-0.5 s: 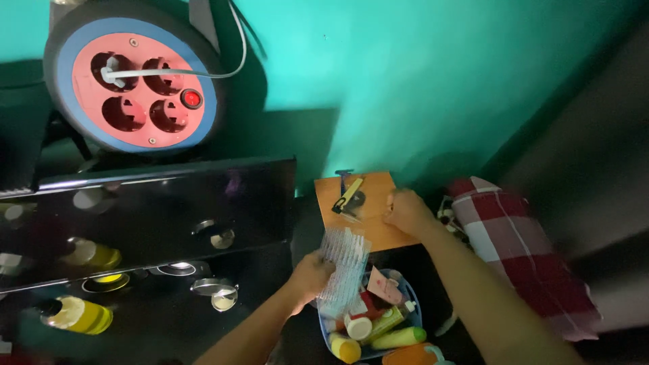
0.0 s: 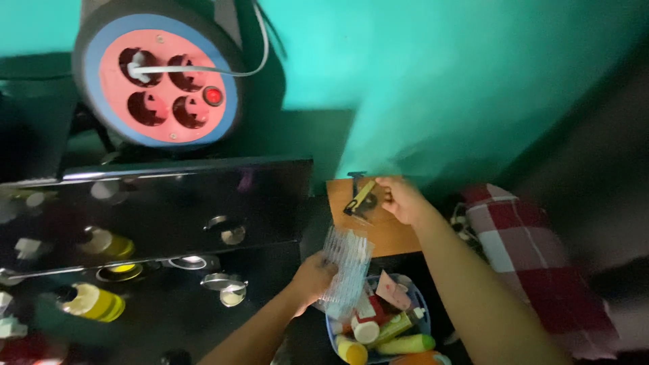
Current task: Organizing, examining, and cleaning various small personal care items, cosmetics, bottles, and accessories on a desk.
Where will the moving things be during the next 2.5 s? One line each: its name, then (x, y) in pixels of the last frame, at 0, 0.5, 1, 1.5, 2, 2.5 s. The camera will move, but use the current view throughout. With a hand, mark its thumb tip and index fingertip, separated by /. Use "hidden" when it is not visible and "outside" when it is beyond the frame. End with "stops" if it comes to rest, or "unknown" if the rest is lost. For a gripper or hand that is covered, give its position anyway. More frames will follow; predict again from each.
clear ribbed plastic packet: (345, 271) (329, 268) (337, 273) (344, 279) (346, 272) (227, 319)
blue disposable razor: (355, 185) (352, 183) (352, 194) (356, 226) (363, 258) (224, 331)
left hand: (335, 267)/(344, 266) (321, 270)/(329, 264) (330, 273)/(337, 270) (335, 278)/(343, 271) (336, 271)/(345, 264) (216, 309)/(226, 307)
right hand: (377, 180)/(376, 180) (350, 183)/(357, 182) (357, 184)/(361, 183) (364, 215)/(366, 207) (369, 240)/(381, 244) (223, 300)/(234, 294)

